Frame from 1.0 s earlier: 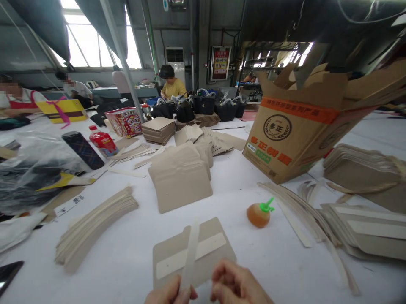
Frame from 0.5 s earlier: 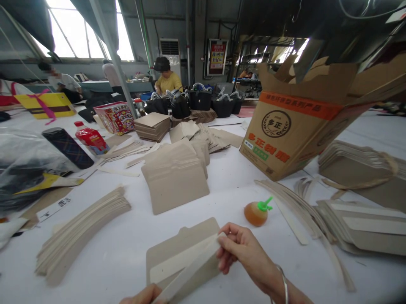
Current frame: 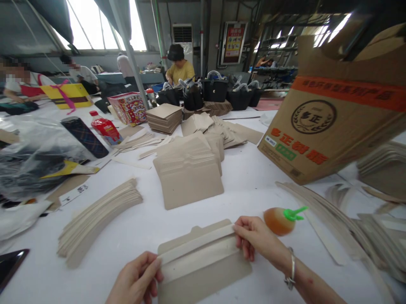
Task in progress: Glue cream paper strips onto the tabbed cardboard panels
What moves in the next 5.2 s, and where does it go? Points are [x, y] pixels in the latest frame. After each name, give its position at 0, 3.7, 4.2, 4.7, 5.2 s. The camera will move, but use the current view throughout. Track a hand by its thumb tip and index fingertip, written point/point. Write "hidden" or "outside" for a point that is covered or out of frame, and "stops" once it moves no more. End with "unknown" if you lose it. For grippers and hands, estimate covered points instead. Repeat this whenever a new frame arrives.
narrow cream paper strip: [196, 244] [182, 250] [204, 237] stops
left hand: [164, 256]/[160, 279] [165, 264]/[170, 251] [104, 227]/[111, 217] [130, 216]/[132, 207] [166, 204]/[159, 194]

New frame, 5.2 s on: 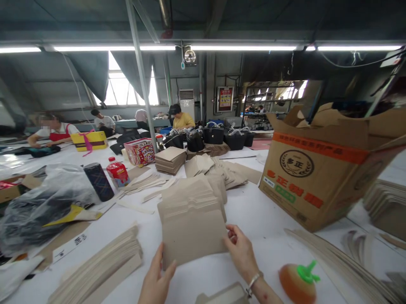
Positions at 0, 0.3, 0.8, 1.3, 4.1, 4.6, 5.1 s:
tabbed cardboard panel: [194, 238] [193, 242] [187, 245] [185, 238] outside outside outside
left hand: [169, 259]/[161, 246] [163, 259]/[157, 248] [175, 261]/[162, 246] [155, 247]/[146, 240] outside unknown
right hand: [227, 236]/[224, 230] [225, 240]/[222, 239] [212, 243]/[213, 243] [202, 215]/[200, 211] outside outside [289, 291]/[294, 271]

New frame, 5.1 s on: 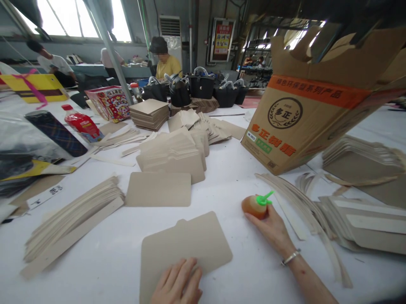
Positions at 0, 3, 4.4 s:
amber glue bottle with green nozzle: [254, 207] [249, 249] [187, 263]
left hand: [193, 284]/[198, 271] [195, 288]/[197, 268] outside/[180, 291]
right hand: [247, 212]/[255, 200] [248, 261]/[254, 234] [183, 279]/[192, 239]

